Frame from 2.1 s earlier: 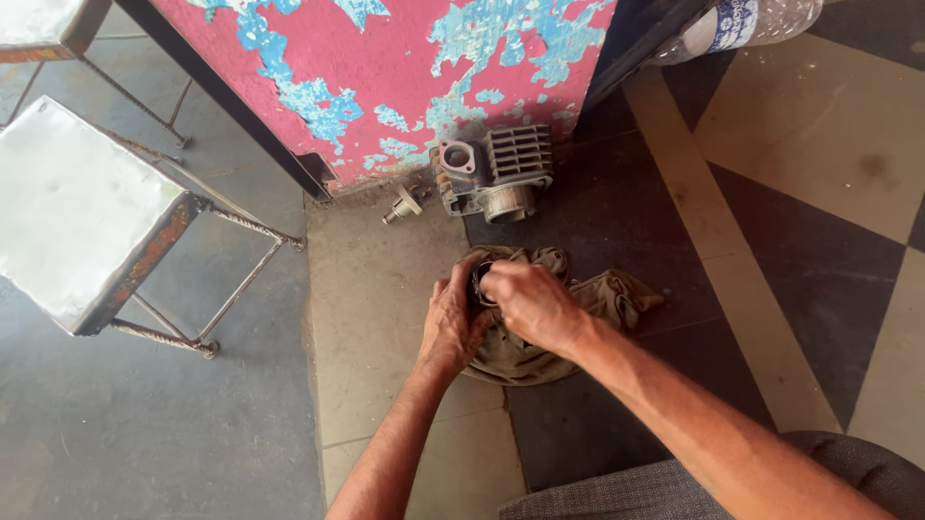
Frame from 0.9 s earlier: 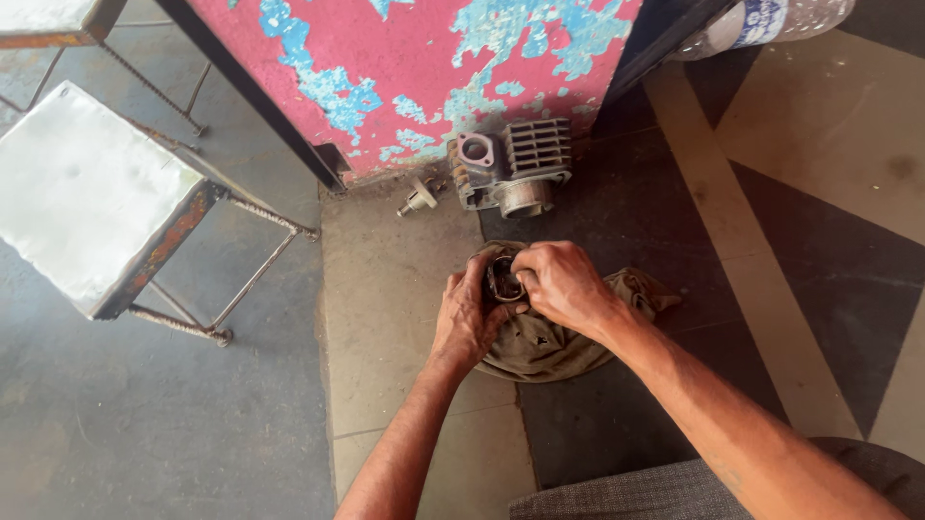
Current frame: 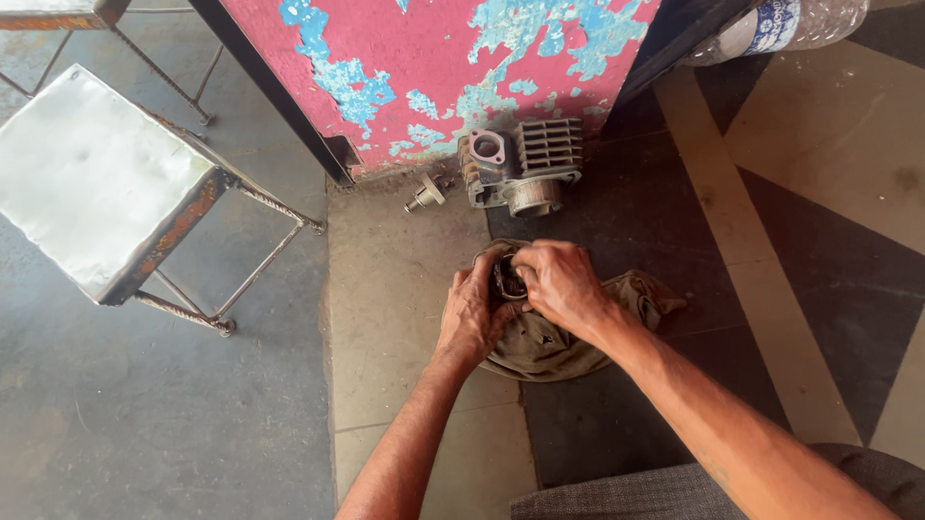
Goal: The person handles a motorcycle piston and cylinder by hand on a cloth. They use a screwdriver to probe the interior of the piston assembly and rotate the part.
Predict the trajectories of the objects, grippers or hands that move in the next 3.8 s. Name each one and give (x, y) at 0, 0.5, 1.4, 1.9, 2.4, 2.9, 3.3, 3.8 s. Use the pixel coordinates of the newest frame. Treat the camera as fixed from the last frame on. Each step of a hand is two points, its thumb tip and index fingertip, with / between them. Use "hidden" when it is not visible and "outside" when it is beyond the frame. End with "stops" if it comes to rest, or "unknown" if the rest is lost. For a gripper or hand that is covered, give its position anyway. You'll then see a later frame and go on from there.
right hand: (522, 271)/(518, 267) (527, 280)/(520, 278) (523, 273)/(520, 269) (525, 272)/(522, 267) (556, 261)/(544, 257) (531, 276)/(523, 266) (540, 268)/(532, 261) (537, 264)/(529, 259)

